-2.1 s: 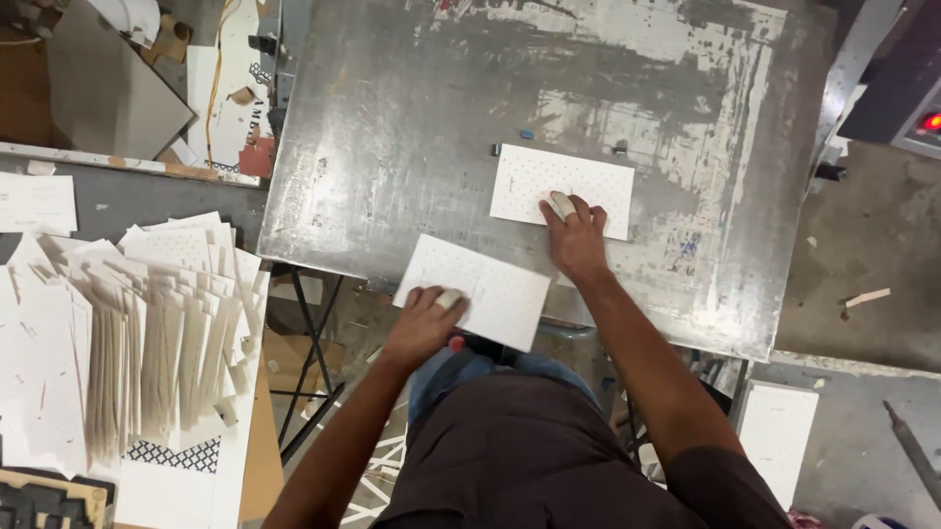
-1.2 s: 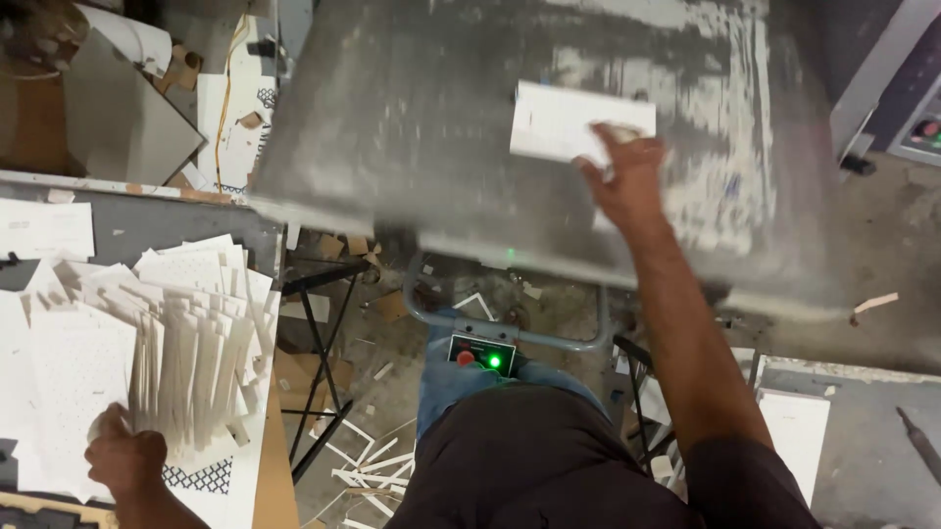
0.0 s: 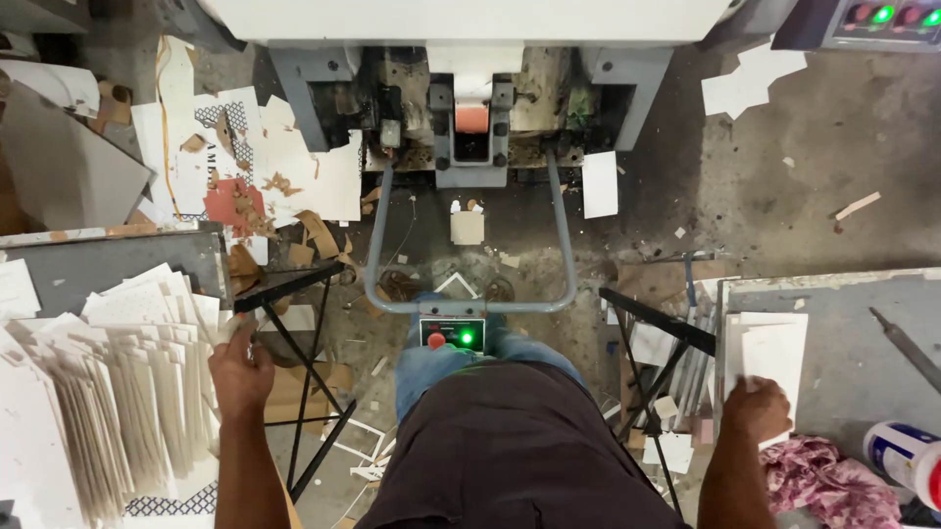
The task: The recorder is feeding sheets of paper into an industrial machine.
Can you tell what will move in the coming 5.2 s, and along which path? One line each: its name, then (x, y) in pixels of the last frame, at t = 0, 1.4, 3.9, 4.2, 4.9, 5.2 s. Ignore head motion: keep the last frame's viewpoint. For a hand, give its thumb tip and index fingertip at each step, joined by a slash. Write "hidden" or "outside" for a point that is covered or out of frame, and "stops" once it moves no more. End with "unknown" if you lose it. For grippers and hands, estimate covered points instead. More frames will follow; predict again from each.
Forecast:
white patterned paper sheet: hidden (479, 250) outside stops
white patterned paper sheet: (772, 375) (486, 172) hidden (442, 80) (452, 241) (396, 291)
white patterned paper sheet: hidden (733, 359) hidden (707, 410) (566, 185) (478, 186)
left hand: (255, 347)/(252, 323) (473, 315)/(461, 266) (304, 339)/(303, 318) (365, 296)/(376, 278) (472, 312)/(461, 257) (405, 336)/(414, 303)
right hand: (741, 380)/(751, 384) (509, 206)/(498, 186) unknown

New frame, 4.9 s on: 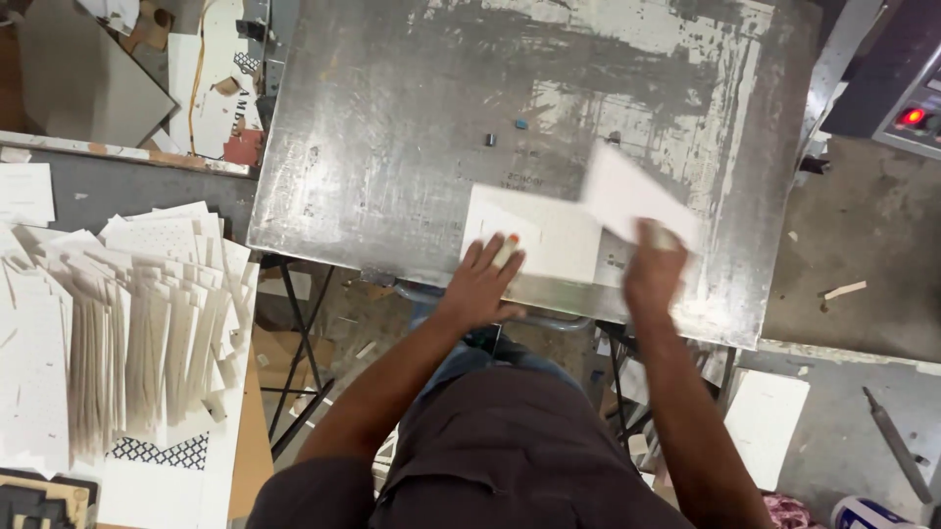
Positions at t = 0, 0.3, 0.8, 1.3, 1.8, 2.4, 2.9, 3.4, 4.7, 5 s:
white patterned paper sheet: (531, 235) (474, 273) (306, 262) outside (53, 337) (53, 337) (53, 337) (53, 337) hidden hidden
white patterned paper sheet: (641, 203) (550, 186) (564, 175) hidden hidden hidden (591, 66) (532, 224) (32, 343) (43, 351)
white patterned paper sheet: (765, 426) (765, 426) (765, 426) (765, 426) (765, 426) (794, 415) (907, 282) (599, 172) (586, 45) hidden
left hand: (518, 308)/(519, 251) (448, 318)/(464, 288) (295, 299)/(311, 263) (35, 419)/(22, 401) (101, 387)/(88, 364) (316, 270)/(328, 248) (549, 168)/(575, 142) (516, 297)/(512, 244) (56, 420)/(41, 401) (74, 420)/(38, 397)
right hand: (647, 246)/(643, 222) (555, 225)/(541, 197) (539, 212)/(557, 166) (648, 121)/(668, 91) (691, 396)/(761, 414) (770, 450)/(772, 453) (891, 342)/(905, 340) (611, 213)/(597, 189) (614, 100)/(635, 59) (706, 227)/(743, 203)

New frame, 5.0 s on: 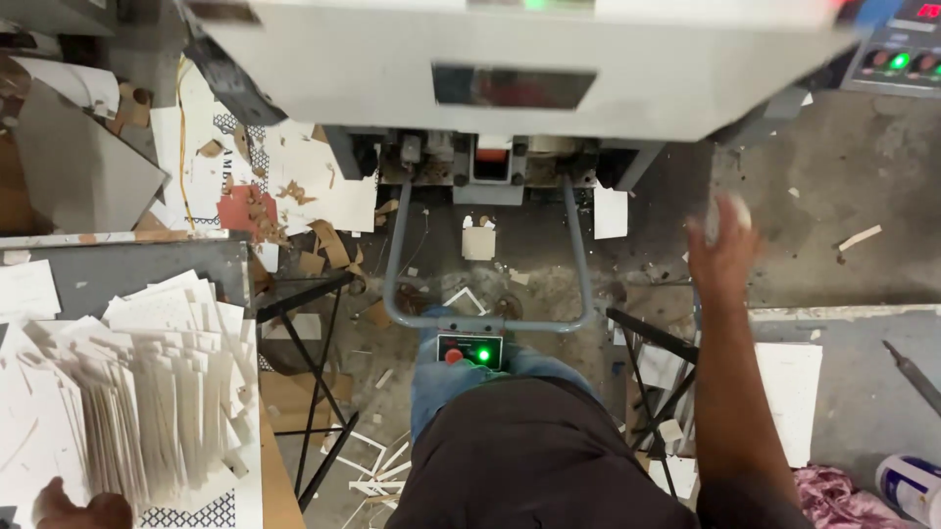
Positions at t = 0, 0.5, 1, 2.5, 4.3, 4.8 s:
white patterned paper sheet: (788, 403) (793, 396) (783, 399) (531, 177) hidden hidden
white patterned paper sheet: hidden hidden hidden (797, 380) (797, 380) (832, 373)
left hand: (97, 500)/(61, 482) (216, 386)/(214, 366) (308, 321)/(313, 299) (381, 334)/(398, 305) (301, 340)/(297, 314) (401, 251)/(412, 224)
right hand: (690, 220)/(723, 191) (760, 402)/(758, 415) (747, 402)/(759, 402) (534, 214)/(521, 195) unknown

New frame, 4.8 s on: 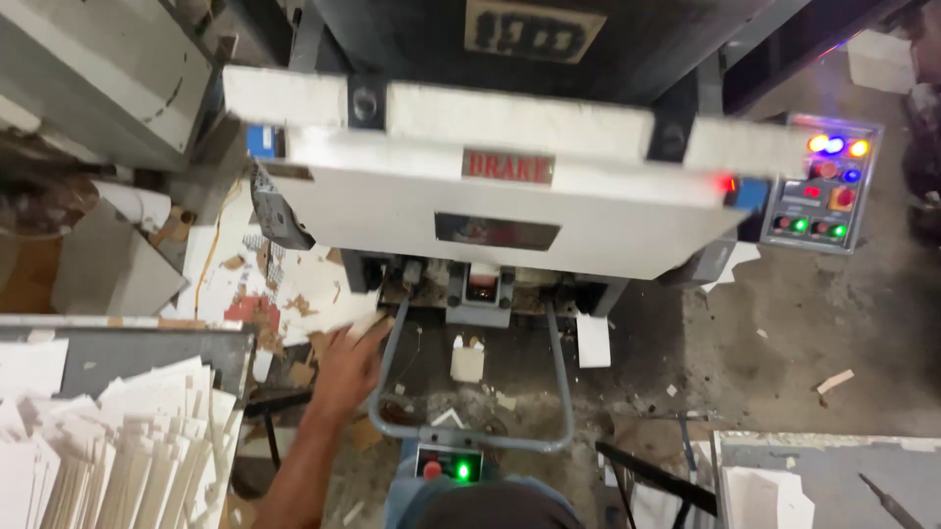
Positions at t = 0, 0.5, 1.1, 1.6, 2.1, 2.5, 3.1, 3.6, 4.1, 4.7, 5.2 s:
white patterned paper sheet: hidden (507, 273) (444, 380) (219, 399) (26, 510) (32, 492) stops
white patterned paper sheet: (794, 484) (826, 474) (519, 301) (507, 290) (508, 190) hidden hidden hidden (510, 264) (445, 352) (243, 339)
white patterned paper sheet: hidden (750, 497) (750, 497) (750, 497) (750, 497) (750, 497) (778, 494) (839, 481) (697, 268) (510, 273) (511, 274)
left hand: (375, 349)/(387, 325) (502, 334)/(498, 294) (419, 410)/(434, 390) (180, 451)/(195, 427) outside outside/(65, 528) (272, 426)/(277, 406) (405, 338)/(417, 319) (516, 329)/(505, 287) (426, 402)/(440, 377) (208, 414)/(220, 396)

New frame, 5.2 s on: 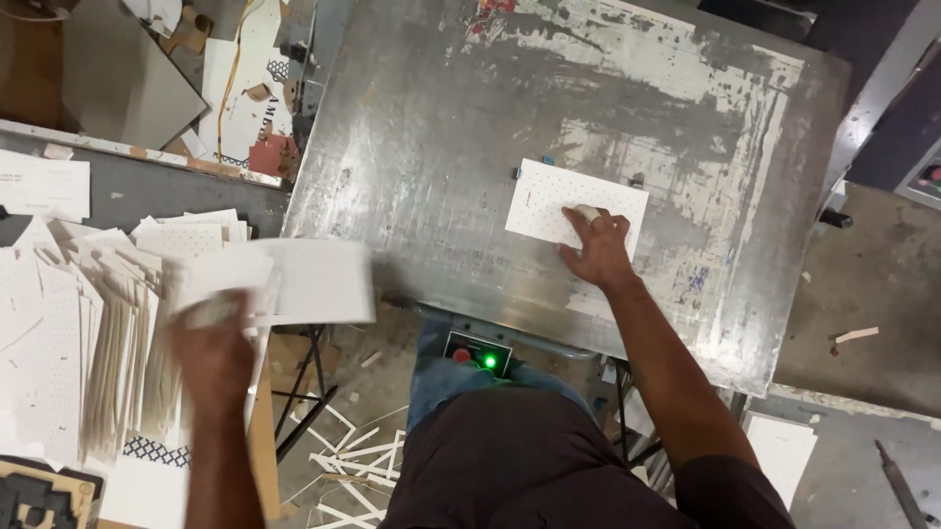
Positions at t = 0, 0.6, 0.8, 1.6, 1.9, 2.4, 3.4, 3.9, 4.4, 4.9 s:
white patterned paper sheet: (272, 284) (69, 372) (107, 363) (107, 363) (107, 363) (107, 363) (107, 363) hidden hidden hidden
white patterned paper sheet: (576, 210) (640, 23) hidden hidden hidden (599, 185) (413, 295) (53, 341) (90, 351) (90, 351)
white patterned paper sheet: (779, 456) (779, 456) (779, 456) (793, 455) (782, 455) (884, 395) (583, 204) (608, 158) hidden hidden
left hand: (229, 316)/(241, 298) (126, 422)/(105, 394) (138, 399)/(114, 379) (335, 310)/(340, 288) (421, 276)/(437, 255) (579, 248)/(583, 207) (366, 331)/(385, 300) (99, 410)/(91, 390) (196, 391)/(175, 373) (338, 360)/(338, 334)
right hand: (563, 246)/(566, 212) (730, 191)/(763, 165) (733, 312)/(780, 294) (779, 472)/(776, 484) (757, 459)/(765, 465) (868, 440)/(875, 433) (568, 238)/(562, 220) (576, 196)/(589, 159) (723, 316)/(773, 301) (748, 444)/(767, 452)

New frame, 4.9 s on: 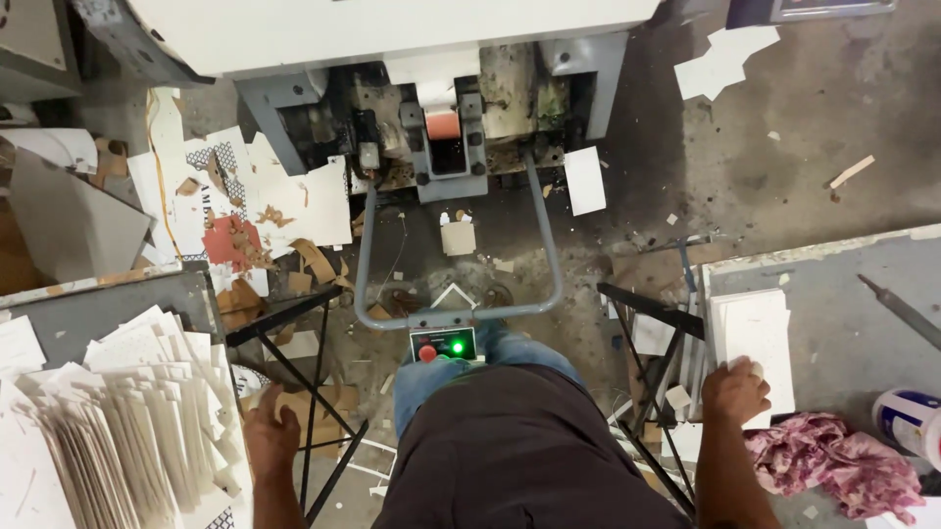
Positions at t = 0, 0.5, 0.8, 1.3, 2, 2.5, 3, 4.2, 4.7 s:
white patterned paper sheet: hidden hidden (425, 19) (438, 198) (240, 310) (23, 462) hidden hidden hidden
white patterned paper sheet: (754, 353) (787, 363) (836, 316) (504, 135) (427, 166) (421, 136) hidden hidden (442, 159)
white patterned paper sheet: hidden hidden (747, 352) (747, 352) (747, 352) (747, 352) (747, 352) (825, 339) (633, 134)
left hand: (283, 408)/(277, 383) (304, 353)/(303, 326) (366, 268)/(382, 246) (466, 268)/(446, 218) (257, 333)/(240, 312) (114, 517)/(83, 500) (203, 417)/(184, 393) (354, 286)/(369, 262) (468, 230)/(459, 183)
right hand: (719, 364)/(741, 366) (799, 380)/(797, 393) (843, 363)/(836, 361) (569, 184)/(558, 166) (470, 204)/(450, 187) (432, 165)/(440, 124) (659, 224)/(703, 188) (826, 379)/(811, 395) (660, 173)/(663, 159)

